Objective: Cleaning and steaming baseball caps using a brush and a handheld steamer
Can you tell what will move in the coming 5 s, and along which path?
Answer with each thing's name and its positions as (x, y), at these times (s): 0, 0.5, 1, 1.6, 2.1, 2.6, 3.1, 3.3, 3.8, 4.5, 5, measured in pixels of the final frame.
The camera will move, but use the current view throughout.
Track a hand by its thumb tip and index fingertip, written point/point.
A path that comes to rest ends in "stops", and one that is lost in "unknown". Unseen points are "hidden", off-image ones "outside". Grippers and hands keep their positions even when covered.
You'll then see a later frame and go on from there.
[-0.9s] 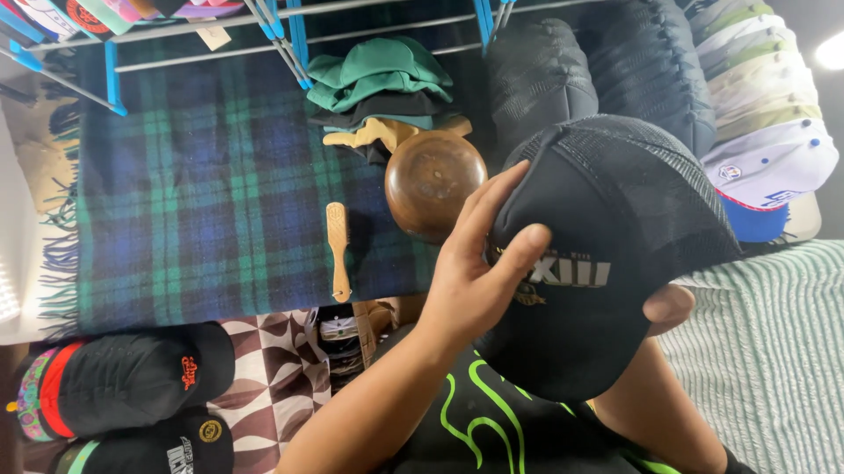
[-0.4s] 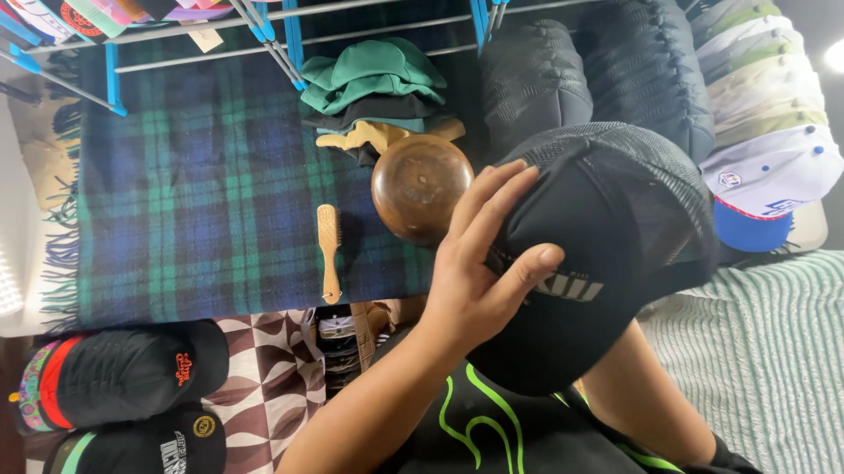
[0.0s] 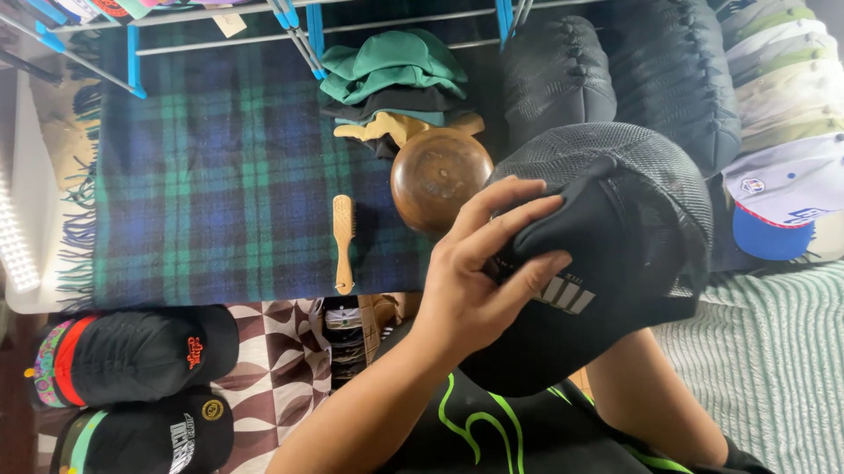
black NMR-XIII trucker cap: (587, 250) (540, 254) (531, 253) (523, 222) (477, 195) (424, 195) (426, 207) (435, 196) (474, 176) (479, 177) (447, 181)
left hand: (560, 257)/(554, 202) (492, 224)/(468, 168) (477, 192)/(496, 171) (444, 233)/(446, 210) (406, 214)/(426, 202) (351, 206)/(381, 191) (371, 204)/(396, 189) (368, 202)/(399, 185) (404, 216)/(421, 210) (418, 221)/(426, 219) (404, 239)/(384, 212)
right hand: (540, 236)/(536, 214) (512, 275)/(522, 238) (506, 287)/(530, 246) (598, 215)/(567, 197) (558, 208)/(522, 199) (514, 241)/(495, 226) (501, 252)/(471, 248) (525, 243)/(489, 234) (542, 229)/(522, 236) (547, 237)/(517, 235) (489, 232)/(501, 203)

